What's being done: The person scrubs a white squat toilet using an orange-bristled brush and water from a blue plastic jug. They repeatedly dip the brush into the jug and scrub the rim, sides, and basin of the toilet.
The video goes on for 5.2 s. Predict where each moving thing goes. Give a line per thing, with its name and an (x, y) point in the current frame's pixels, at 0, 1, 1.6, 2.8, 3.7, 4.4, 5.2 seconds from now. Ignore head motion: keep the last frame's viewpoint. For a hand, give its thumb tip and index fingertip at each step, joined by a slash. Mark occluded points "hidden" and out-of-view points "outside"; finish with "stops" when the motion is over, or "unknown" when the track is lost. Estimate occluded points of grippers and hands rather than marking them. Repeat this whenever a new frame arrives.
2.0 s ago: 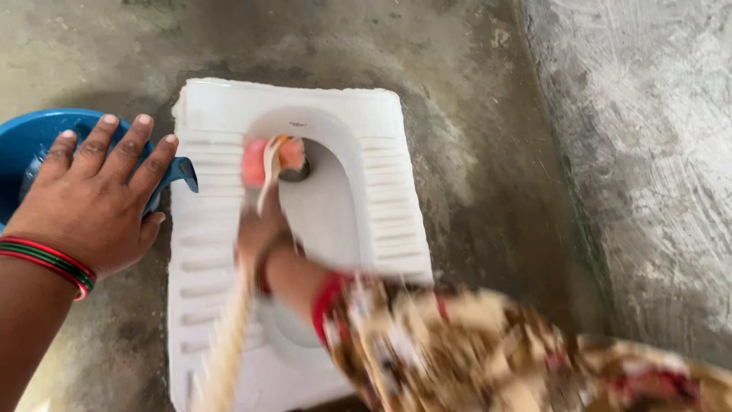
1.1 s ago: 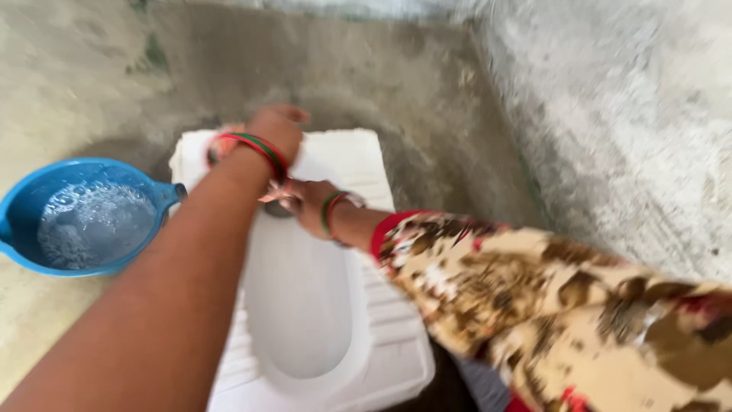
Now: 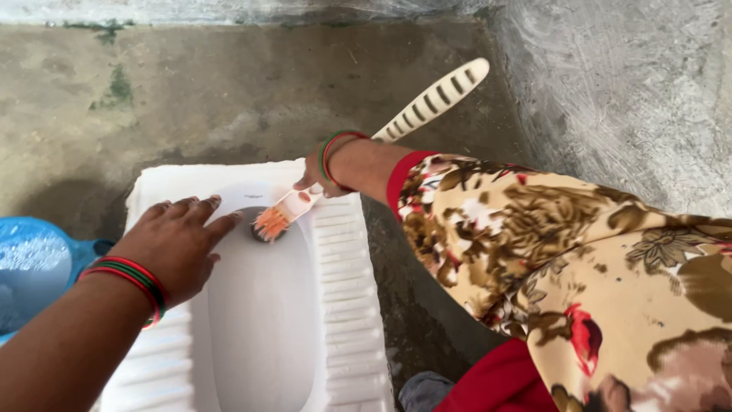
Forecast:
white toilet brush with orange bristles: (368, 149) (377, 150) (329, 135) (359, 114) (310, 106) (340, 118) (362, 132)
left hand: (215, 257)/(241, 212) (186, 226)/(223, 196) (245, 250)/(273, 207) (213, 264)/(231, 221) (210, 264)/(224, 225) (162, 245)/(149, 225) (172, 184)/(201, 178)
right hand: (331, 190)/(293, 190) (343, 190)/(318, 195) (299, 180)/(283, 183) (308, 180)/(322, 148) (280, 169)/(285, 150) (310, 168)/(312, 159) (321, 180)/(322, 168)

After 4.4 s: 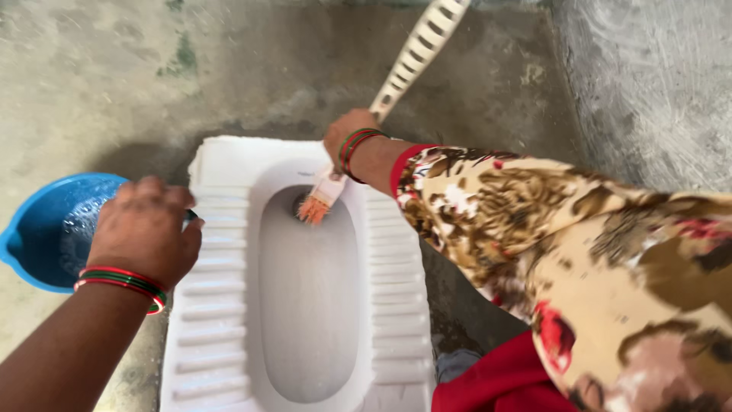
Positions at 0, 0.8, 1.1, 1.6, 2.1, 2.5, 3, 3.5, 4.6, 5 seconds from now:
white toilet brush with orange bristles: (379, 112) (401, 128) (372, 107) (361, 97) (368, 84) (359, 79) (377, 87) (400, 124) (385, 118) (346, 91)
left hand: (194, 226)/(184, 205) (208, 167)/(237, 164) (274, 195)/(288, 166) (198, 236)/(195, 174) (175, 244)/(197, 173) (175, 244)/(197, 177) (177, 245)/(197, 181) stops
right hand: (343, 161)/(346, 152) (354, 175)/(356, 162) (333, 152)/(337, 155) (318, 173)/(328, 153) (321, 163)/(331, 137) (311, 156)/(323, 132) (335, 155)/(340, 137) (343, 188)/(357, 161) (341, 174)/(350, 163) (309, 163)/(318, 141)

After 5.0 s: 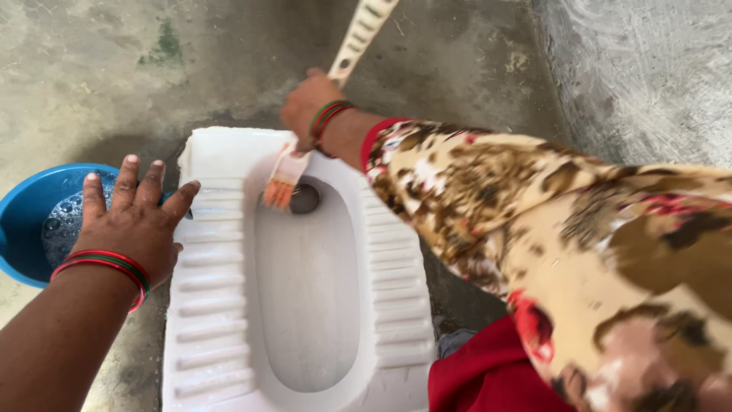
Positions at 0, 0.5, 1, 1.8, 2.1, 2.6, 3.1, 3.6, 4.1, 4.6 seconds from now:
white toilet brush with orange bristles: (336, 80) (374, 83) (342, 193) (294, 312) (233, 295) (251, 311) (251, 319) (274, 334) (290, 323) (277, 313)
left hand: (176, 242)/(192, 181) (175, 241)/(190, 180) (193, 223)/(161, 167) (234, 176)/(247, 166) (227, 216)/(240, 179) (210, 237)/(231, 191) (194, 238)/(216, 206) (195, 241)/(214, 213) (202, 242)/(219, 214) (170, 153)/(150, 149)
right hand: (302, 154)/(310, 132) (311, 151)/(330, 115) (292, 182)/(273, 155) (264, 258)/(266, 230) (251, 219)/(251, 212) (271, 236)/(259, 234) (259, 254)/(253, 248) (266, 271)/(265, 268) (278, 273)/(298, 247) (261, 269)/(272, 203)

